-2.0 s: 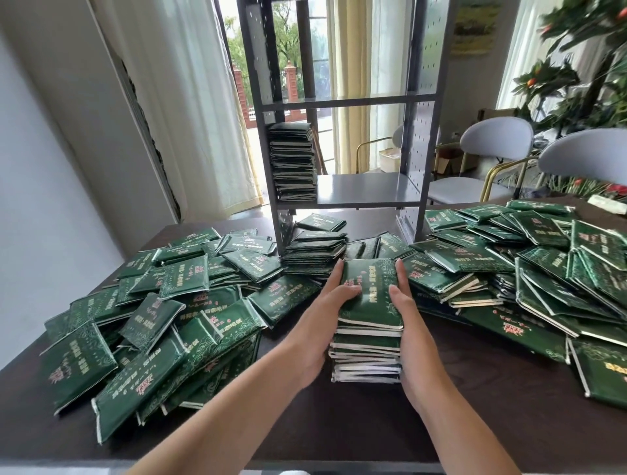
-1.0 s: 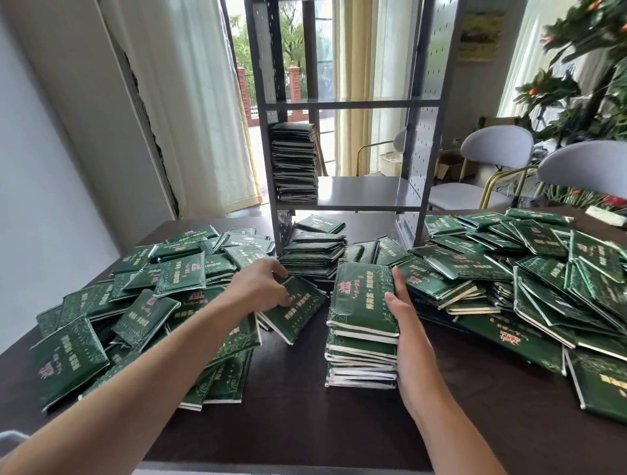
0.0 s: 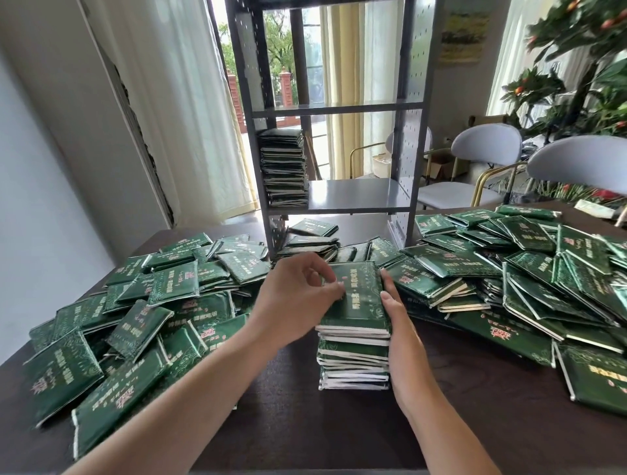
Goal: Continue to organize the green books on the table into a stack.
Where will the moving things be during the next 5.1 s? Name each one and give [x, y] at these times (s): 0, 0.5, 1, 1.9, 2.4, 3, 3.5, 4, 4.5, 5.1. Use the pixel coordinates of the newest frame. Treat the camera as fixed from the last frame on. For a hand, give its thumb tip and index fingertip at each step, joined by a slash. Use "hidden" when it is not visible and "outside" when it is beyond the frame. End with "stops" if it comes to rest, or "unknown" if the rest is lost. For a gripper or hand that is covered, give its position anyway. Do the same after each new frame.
green book: hidden [271, 306] [281, 305] [292, 319] [292, 310] [309, 248] [347, 289] [354, 286] [351, 291] [345, 291]
green book: [223, 333] [223, 333] [223, 333] [223, 333] [223, 333] [223, 333] [223, 333] [223, 333] [223, 333] [194, 373]
left hand: [345, 285]/[335, 285] [358, 290]/[348, 255] [291, 291]/[286, 275] [300, 325]/[290, 295] [287, 307]/[290, 284] [296, 232]/[295, 212] [336, 275]/[328, 274] [335, 264]/[347, 271] [341, 288]/[346, 314] [243, 337]/[255, 301]
right hand: [373, 289]/[374, 260] [382, 290]/[386, 254] [373, 287]/[383, 254] [382, 295]/[384, 256] [379, 291]/[385, 257] [379, 299]/[384, 258] [371, 297]/[372, 261] [359, 273]/[372, 256] [359, 291]/[356, 299] [352, 283]/[358, 278]

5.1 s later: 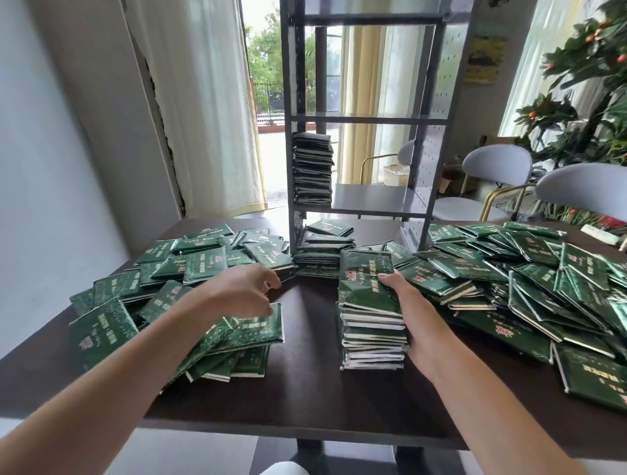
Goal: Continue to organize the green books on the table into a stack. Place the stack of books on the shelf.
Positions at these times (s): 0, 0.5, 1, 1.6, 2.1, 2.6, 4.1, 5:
tall stack of green books: [370, 313] [370, 314] [370, 315] [370, 312] [367, 314] [367, 314] [377, 174] [368, 172]
green book: [249, 330] [265, 309] [313, 235] [372, 268] [377, 272] [374, 275] hidden hidden
left hand: [272, 316]/[282, 286] [285, 295]/[300, 272] [302, 215]/[297, 189] [341, 237]/[339, 232] [354, 271]/[351, 253] [349, 280]/[354, 303] [354, 149]/[375, 168] [365, 166]/[356, 158]
right hand: [375, 274]/[376, 274] [375, 273]/[374, 272] [380, 271]/[378, 263] [391, 275]/[362, 295] [389, 257]/[368, 264] [380, 279]/[366, 301] [385, 136]/[373, 164] [373, 144]/[359, 165]

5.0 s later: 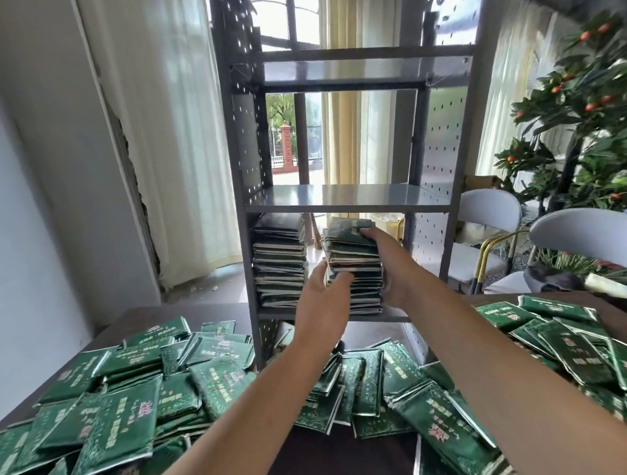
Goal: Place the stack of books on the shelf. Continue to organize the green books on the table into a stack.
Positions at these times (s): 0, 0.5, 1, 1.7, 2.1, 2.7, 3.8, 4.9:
tall stack of green books: [353, 266] [340, 265] stops
left hand: [348, 269]/[335, 252] [360, 299]/[322, 258] [346, 295]/[326, 257] [322, 295]/[323, 276] [320, 294]/[323, 284] [270, 356]/[271, 377] outside/[190, 470] outside
right hand: [357, 230]/[341, 253] [346, 228]/[341, 235] [349, 225]/[341, 234] [355, 221]/[355, 220] [370, 227]/[366, 225] [326, 331]/[316, 342] outside/[250, 452] outside/[361, 442]

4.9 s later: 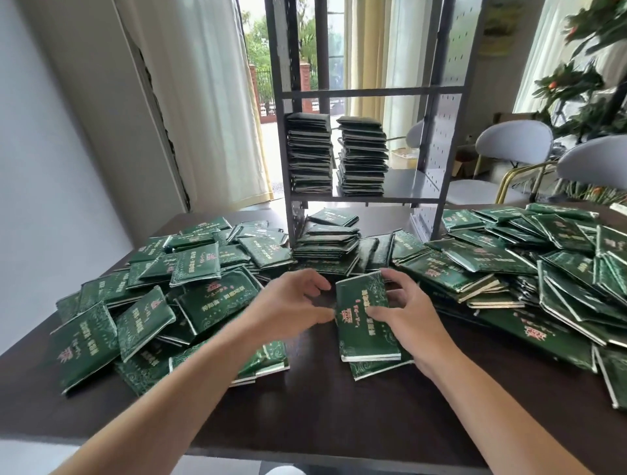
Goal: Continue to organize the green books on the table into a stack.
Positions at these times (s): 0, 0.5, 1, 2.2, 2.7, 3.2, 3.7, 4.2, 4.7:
green book: [191, 357] [181, 391] [304, 311] hidden hidden hidden hidden hidden hidden
small stack of green books: hidden hidden hidden [367, 300] [356, 300] [351, 310] [355, 311] [374, 314] [373, 307]
green book: hidden [240, 351] [240, 351] [240, 351] [240, 351] [239, 357] [285, 308] [348, 321] [349, 311]
green book: [271, 356] [271, 356] [271, 356] [271, 356] [271, 356] [271, 356] [271, 356] [271, 356] [308, 348]
left hand: [337, 314]/[334, 290] [213, 398]/[248, 328] [298, 290]/[285, 282] [356, 312]/[352, 265] [343, 311]/[348, 282] [280, 329]/[260, 309] [295, 297]/[308, 270] [353, 300]/[366, 285] [315, 317]/[320, 286]
right hand: [365, 312]/[372, 272] [368, 309]/[362, 274] [368, 310]/[363, 276] [379, 319]/[389, 240] [360, 315]/[358, 268] [349, 312]/[377, 255] [352, 313]/[374, 249] [366, 303]/[366, 281] [381, 302]/[360, 287]

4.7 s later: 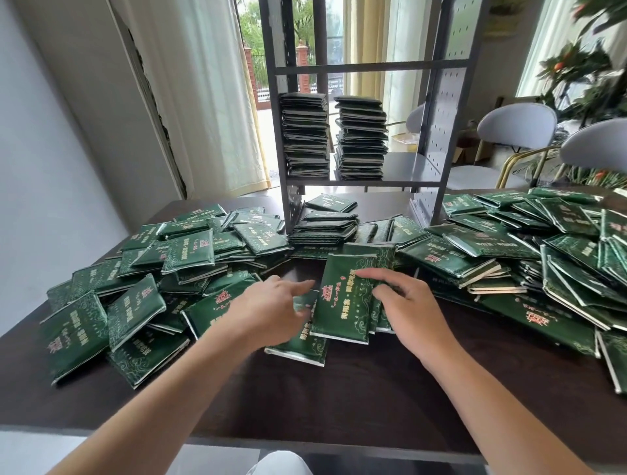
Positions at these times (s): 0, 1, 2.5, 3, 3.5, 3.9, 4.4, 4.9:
small stack of green books: [370, 289] [370, 289] [346, 303] [343, 305] [345, 305] [345, 302] [365, 283] [366, 288]
green book: [345, 298] [348, 321] hidden hidden hidden hidden hidden hidden
green book: [302, 335] [338, 269] [335, 304] [329, 309] [336, 305] hidden hidden hidden
green book: [218, 307] [218, 307] [248, 295] [249, 322] [281, 276] [343, 291] hidden hidden
left hand: [311, 303]/[316, 272] [330, 256]/[315, 225] [292, 285]/[285, 256] [266, 316]/[265, 275] [288, 262]/[280, 229] [344, 280]/[327, 256] [358, 303]/[353, 265] [368, 291]/[350, 263]
right hand: [378, 288]/[357, 273] [366, 289]/[361, 267] [356, 300]/[385, 234] [348, 303]/[374, 239] [352, 300]/[374, 240] [359, 274]/[375, 243] [374, 302]/[383, 230] [380, 282]/[393, 233]

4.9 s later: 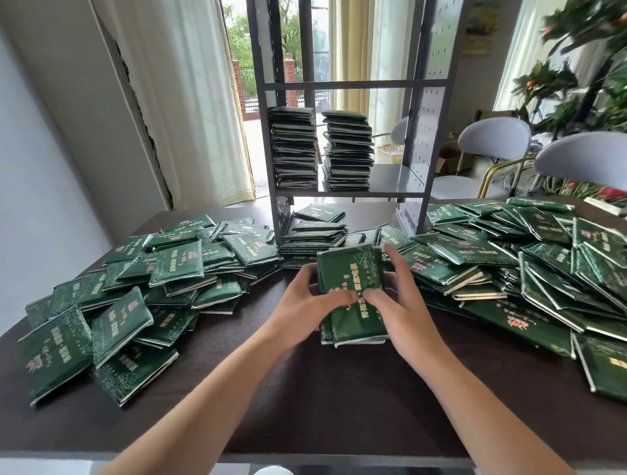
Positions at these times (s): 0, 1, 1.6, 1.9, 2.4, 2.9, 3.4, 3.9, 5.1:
small stack of green books: [353, 296] [342, 299] [337, 307] [336, 308] [358, 296] [352, 306] [353, 319] stops
green book: [431, 264] [411, 255] [333, 275] [334, 280] [363, 294] [348, 305] stops
left hand: [355, 299]/[337, 272] [346, 294]/[326, 277] [336, 292]/[329, 273] [331, 272]/[329, 268] [358, 305]/[317, 237] [348, 307]/[309, 238] [349, 302]/[333, 258] [343, 300]/[331, 261] [336, 293]/[335, 264]
right hand: [366, 289]/[378, 242] [407, 249]/[394, 228] [357, 291]/[340, 286] [353, 313]/[335, 312] [373, 304]/[360, 254] [366, 294]/[379, 241] [387, 274]/[387, 258] [409, 281]/[408, 264] [425, 304]/[412, 272]

